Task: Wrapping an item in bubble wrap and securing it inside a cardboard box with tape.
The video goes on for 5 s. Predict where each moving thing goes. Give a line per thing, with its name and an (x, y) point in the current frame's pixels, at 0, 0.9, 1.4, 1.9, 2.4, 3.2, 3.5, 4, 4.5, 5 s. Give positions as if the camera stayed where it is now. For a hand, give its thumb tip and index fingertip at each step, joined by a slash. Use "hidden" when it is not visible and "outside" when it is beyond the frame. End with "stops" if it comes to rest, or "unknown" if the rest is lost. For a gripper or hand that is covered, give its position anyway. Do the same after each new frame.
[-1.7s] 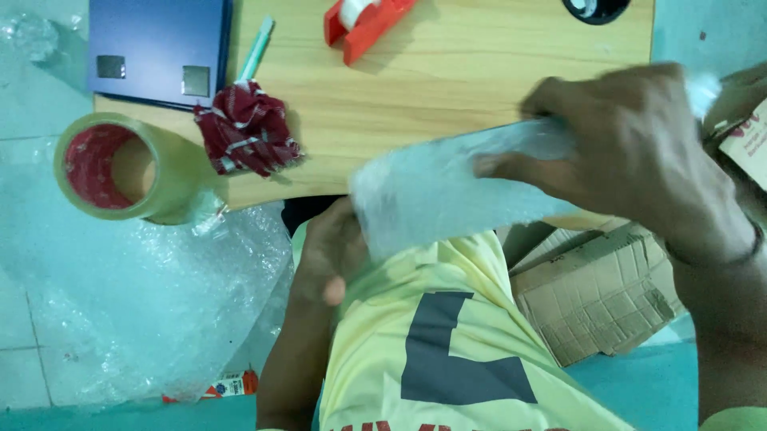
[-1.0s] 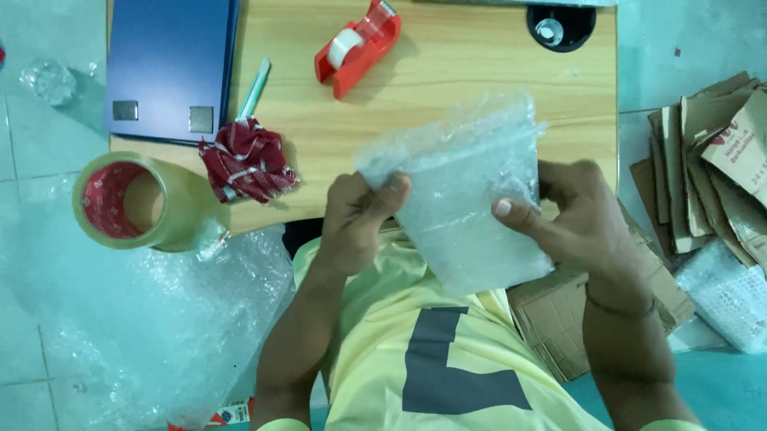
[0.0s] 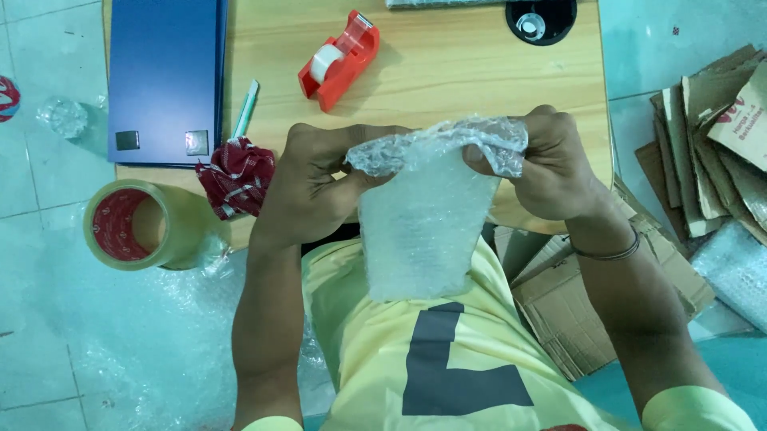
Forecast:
flat bubble-wrapped package: (425, 210) (429, 240) (433, 233) (430, 220) (421, 208) (422, 219) stops
red tape dispenser: (339, 61) (339, 61) (339, 61) (339, 61) (339, 61) (339, 61) (339, 61) (339, 61) (339, 61) (404, 137)
left hand: (390, 174)/(406, 135) (372, 210)/(417, 198) (399, 259)/(416, 216) (407, 184)/(409, 182) (408, 148)/(401, 142) (413, 152)/(401, 153) (408, 159)/(399, 153) (397, 162)/(387, 158) (359, 95)/(282, 14) (406, 177)/(383, 121)
right hand: (476, 162)/(482, 175) (505, 226)/(471, 207) (487, 217)/(470, 195) (481, 173)/(452, 151) (458, 141)/(441, 93) (445, 143)/(437, 101) (446, 135)/(459, 82) (416, 149)/(396, 131) (420, 154)/(394, 134) (412, 164)/(404, 137)

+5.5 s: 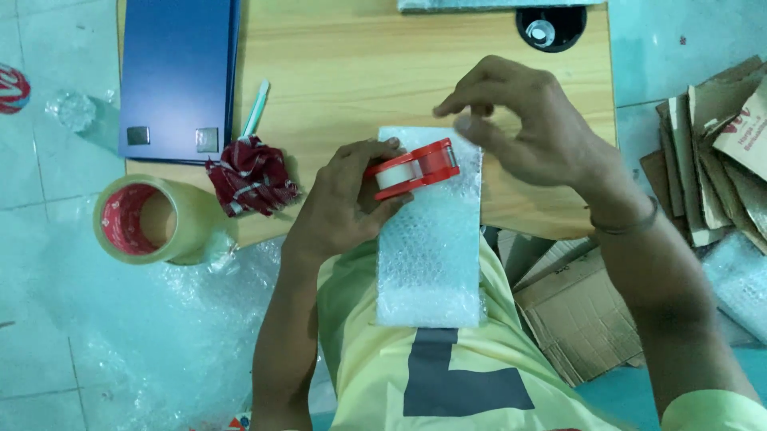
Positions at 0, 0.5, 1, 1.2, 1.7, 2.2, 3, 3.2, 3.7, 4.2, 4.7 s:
red tape dispenser: (412, 169) (421, 176) (425, 174) (424, 175) (424, 173) (424, 171) (423, 176) (421, 177) (367, 114) (336, 73) (335, 67)
left hand: (407, 205)/(396, 152) (400, 203)/(404, 155) (399, 201)/(403, 153) (404, 200)/(402, 155) (405, 202)/(401, 155) (403, 201)/(403, 151) (394, 204)/(405, 156) (394, 199)/(403, 157) (367, 144)/(341, 95) (366, 110)/(309, 48) (406, 138)/(425, 122)
right hand: (462, 123)/(450, 117) (436, 175)/(465, 172) (476, 177)/(470, 147) (477, 177)/(490, 183) (477, 175)/(484, 175) (490, 170)/(476, 173) (470, 107)/(473, 67) (439, 116)/(462, 22) (448, 132)/(448, 46) (440, 144)/(444, 49) (442, 148)/(436, 53)

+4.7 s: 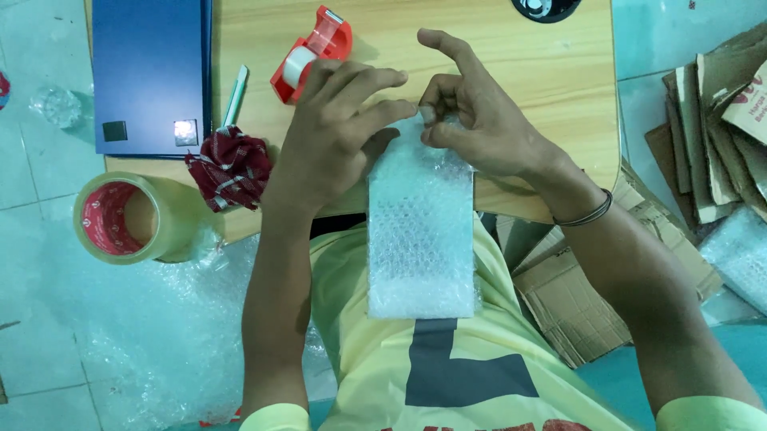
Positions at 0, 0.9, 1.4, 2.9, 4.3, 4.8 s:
left hand: (394, 127)/(411, 110) (380, 122)/(382, 126) (380, 139)/(382, 139) (366, 185)/(370, 161) (369, 158)/(359, 114) (338, 85)/(289, 21)
right hand: (432, 136)/(422, 35) (411, 147)/(397, 133) (408, 148)/(386, 126) (406, 147)/(390, 124) (513, 43)/(498, 29) (478, 53)/(494, 26)

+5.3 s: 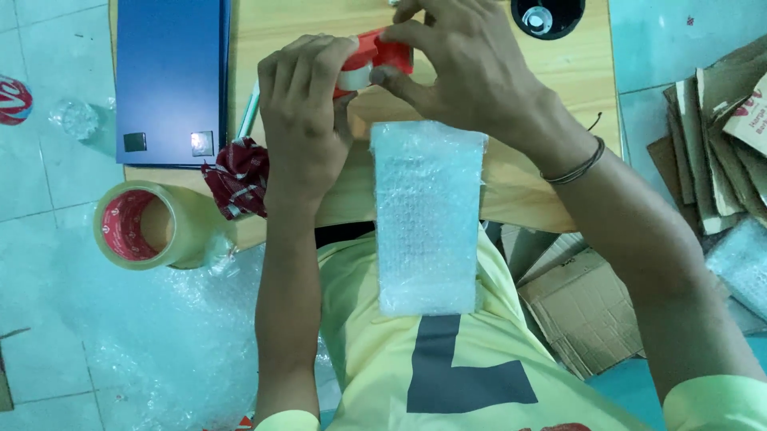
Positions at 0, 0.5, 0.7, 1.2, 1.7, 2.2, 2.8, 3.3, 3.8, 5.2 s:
red tape dispenser: (369, 62) (377, 73) (379, 75) (380, 78) (376, 80) (368, 69) (363, 71) stops
left hand: (365, 82)/(356, 45) (361, 90)/(364, 53) (375, 92)/(368, 52) (370, 87)/(369, 53) (354, 101)/(355, 52) (333, 97)/(338, 42) (336, 93)/(330, 42) (337, 98)/(330, 41) (330, 101)/(329, 44) (345, 98)/(324, 42)
right hand: (376, 68)/(387, 39) (391, 82)/(409, 74) (398, 80)/(412, 75) (398, 79)/(411, 69) (409, 81)/(424, 74) (418, 62)/(438, 64) (423, 59)/(421, 65) (420, 67)/(426, 73) (428, 72)/(438, 74) (420, 82)/(425, 78)

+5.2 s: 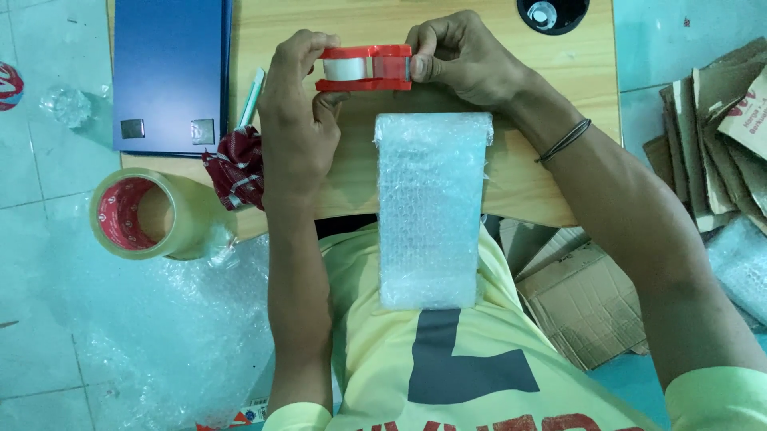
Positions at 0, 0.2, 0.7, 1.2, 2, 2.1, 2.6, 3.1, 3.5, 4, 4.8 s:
red tape dispenser: (364, 68) (360, 68) (342, 55) (342, 69) stops
left hand: (342, 92)/(323, 34) (338, 89)/(322, 33) (330, 88)/(304, 38) (436, 117)/(413, 78) (448, 159)/(448, 136) (446, 160)/(448, 137) (457, 155)/(452, 141) (455, 164)/(454, 147) (449, 160)/(458, 136) (443, 152)/(448, 145) (452, 164)/(450, 152)
right hand: (416, 77)/(421, 74) (411, 74)/(423, 73) (477, 1)/(486, 16) (500, 136)/(498, 110) (476, 150)/(520, 132) (473, 149)/(518, 132) (478, 147)/(513, 138) (528, 155)/(535, 157) (467, 150)/(464, 136) (469, 164)/(465, 157) (462, 191)/(464, 160)

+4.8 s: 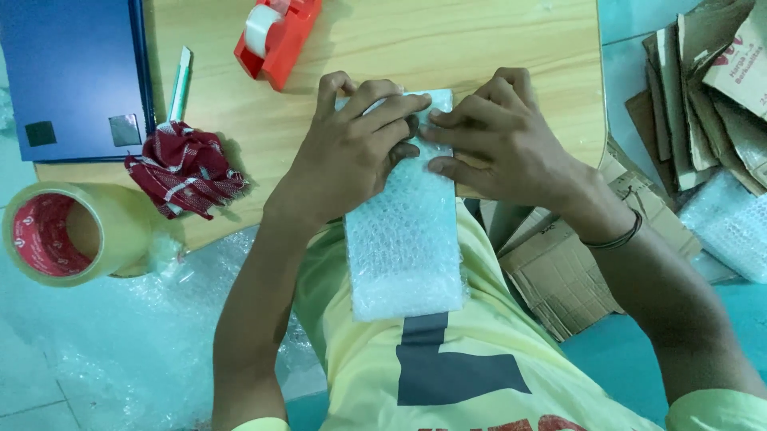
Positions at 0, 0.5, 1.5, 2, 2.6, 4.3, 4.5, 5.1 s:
flat bubble-wrapped package: (401, 206) (397, 205) (403, 183) (377, 136) (375, 128) (375, 128) (375, 128) (391, 119)
creased brown cardboard sheet: (596, 261) (596, 261) (596, 261) (596, 261) (596, 261) hidden hidden (651, 138)
left hand: (416, 145)/(413, 130) (327, 198)/(296, 178) (310, 290)/(292, 215) (346, 209)/(247, 130) (524, 264)/(533, 213) (698, 177)/(761, 104) (649, 173)/(681, 52) (421, 190)/(420, 66)
right hand: (430, 173)/(430, 137) (430, 175)/(426, 83) (478, 173)/(500, 109) (475, 179)/(503, 124) (688, 235)/(709, 237) unknown

